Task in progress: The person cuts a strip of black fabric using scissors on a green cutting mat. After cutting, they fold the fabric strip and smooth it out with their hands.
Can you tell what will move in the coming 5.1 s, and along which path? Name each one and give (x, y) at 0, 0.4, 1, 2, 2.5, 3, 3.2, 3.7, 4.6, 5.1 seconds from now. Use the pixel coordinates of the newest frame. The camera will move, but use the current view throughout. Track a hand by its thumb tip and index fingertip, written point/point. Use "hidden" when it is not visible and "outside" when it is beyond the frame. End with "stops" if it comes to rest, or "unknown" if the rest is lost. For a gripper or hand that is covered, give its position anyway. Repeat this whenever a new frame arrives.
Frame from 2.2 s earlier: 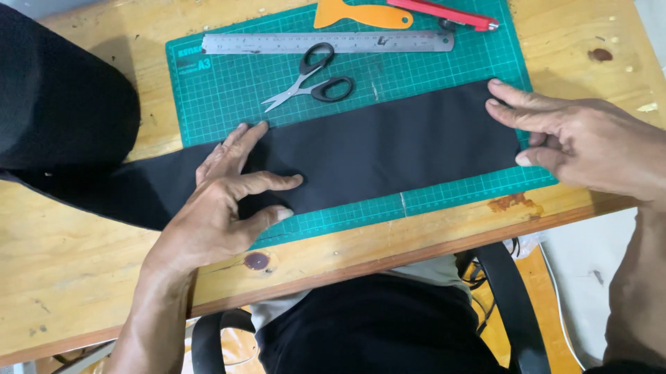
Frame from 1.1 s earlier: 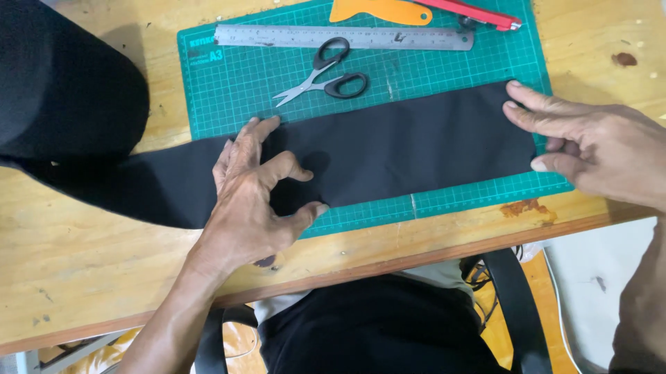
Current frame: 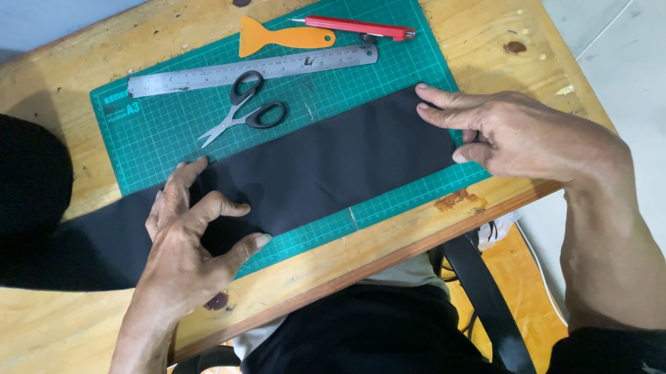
left hand: (263, 243)/(249, 221) (262, 243)/(248, 221) (262, 244)/(248, 222) (264, 242)/(246, 220) (261, 243)/(243, 220) (261, 242)/(247, 222) (261, 244)/(248, 222) (262, 242)/(250, 222) (264, 233)/(252, 218) (385, 184)/(394, 149)
right hand: (468, 157)/(413, 111) (465, 158)/(414, 110) (465, 159)/(415, 111) (467, 160)/(418, 111) (464, 150)/(419, 111) (479, 148)/(416, 113) (463, 138)/(420, 119) (447, 164)/(415, 110) stops

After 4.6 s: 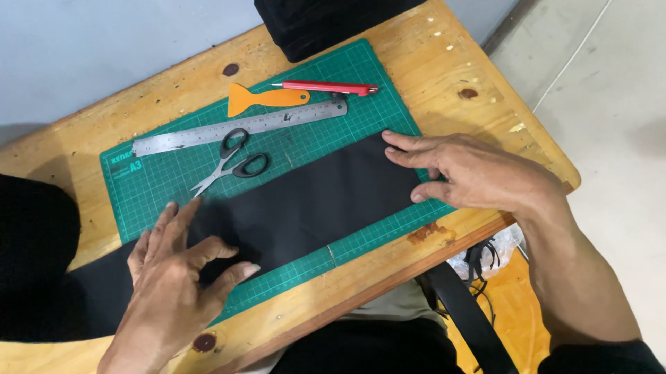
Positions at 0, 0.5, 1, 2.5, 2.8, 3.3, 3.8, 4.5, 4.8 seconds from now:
left hand: (250, 273)/(240, 259) (355, 222)/(361, 191) (398, 212)/(380, 174) (401, 201)/(400, 165) (397, 201)/(399, 164) (396, 201)/(398, 163) (397, 203)/(400, 164) (397, 201)/(398, 164) (400, 196)/(399, 164)
right hand: (415, 202)/(381, 153) (416, 203)/(382, 152) (415, 204)/(395, 144) (423, 189)/(416, 186) stops

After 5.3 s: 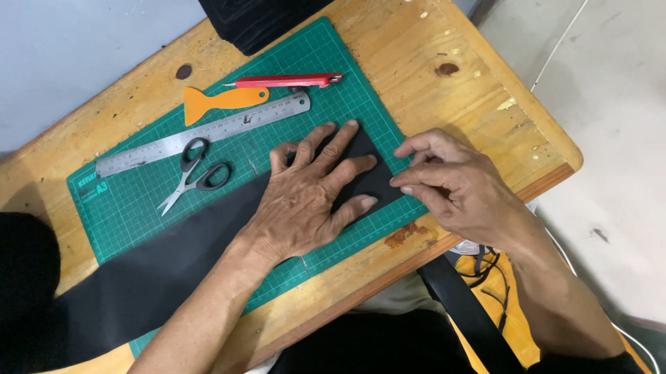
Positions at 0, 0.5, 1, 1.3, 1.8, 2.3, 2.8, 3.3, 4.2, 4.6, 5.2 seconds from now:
left hand: (369, 201)/(372, 161) (368, 201)/(373, 160) (369, 204)/(374, 164) (369, 204)/(372, 162) (371, 206)/(365, 149) (371, 209)/(359, 140) (368, 214)/(360, 142) (301, 248)/(309, 191) (215, 294)/(236, 244) (220, 288)/(231, 247) (217, 290)/(231, 249)
right hand: (404, 187)/(391, 183) (404, 189)/(392, 183) (381, 189)/(372, 186) (386, 189)/(378, 180) (382, 191)/(402, 200) (385, 200)/(385, 193) (384, 205)/(382, 191) (386, 203)/(385, 192) (400, 196)/(398, 174) stops

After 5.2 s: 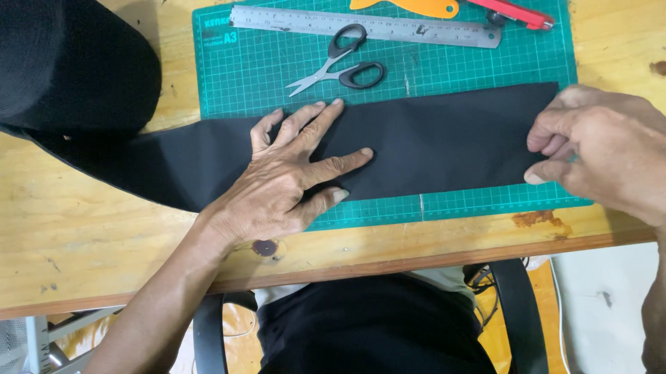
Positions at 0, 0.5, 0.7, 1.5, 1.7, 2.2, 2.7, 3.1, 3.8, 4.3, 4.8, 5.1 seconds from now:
black fabric strip: (343, 152) (345, 152) (346, 153) (356, 153) (361, 153) (362, 153) (350, 154) (344, 154) stops
left hand: (344, 192)/(368, 158) (342, 191)/(367, 158) (333, 193)/(361, 162) (339, 197)/(363, 163) (338, 197)/(365, 165) (341, 199)/(364, 165) (339, 199)/(360, 166) (334, 196)/(352, 166) (320, 198)/(319, 165) (323, 198)/(324, 156) (326, 188)/(321, 157) (325, 189)/(320, 156)
right hand: (528, 175)/(535, 152) (526, 175)/(536, 153) (526, 177)/(536, 152) (539, 179)/(538, 160) (539, 176)/(544, 167) (537, 179)/(529, 141) (542, 176)/(524, 118) (531, 176)/(505, 119) (534, 173)/(505, 121) stops

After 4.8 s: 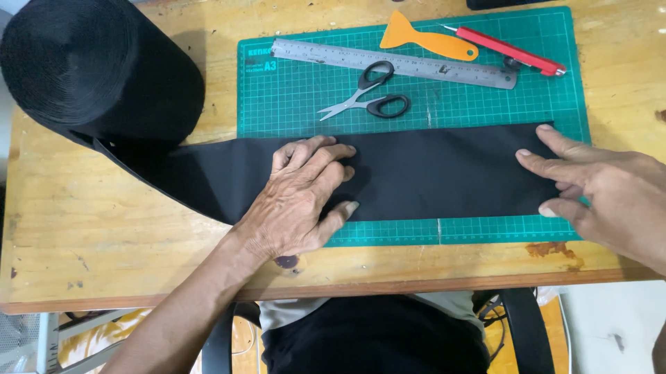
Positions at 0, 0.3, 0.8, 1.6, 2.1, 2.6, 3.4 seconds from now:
right hand: (548, 208)/(523, 154) (550, 207)/(523, 154) (552, 205)/(524, 153) (347, 221)/(359, 135) (428, 202)/(459, 134) (475, 190)/(511, 126) (464, 149)/(487, 104)

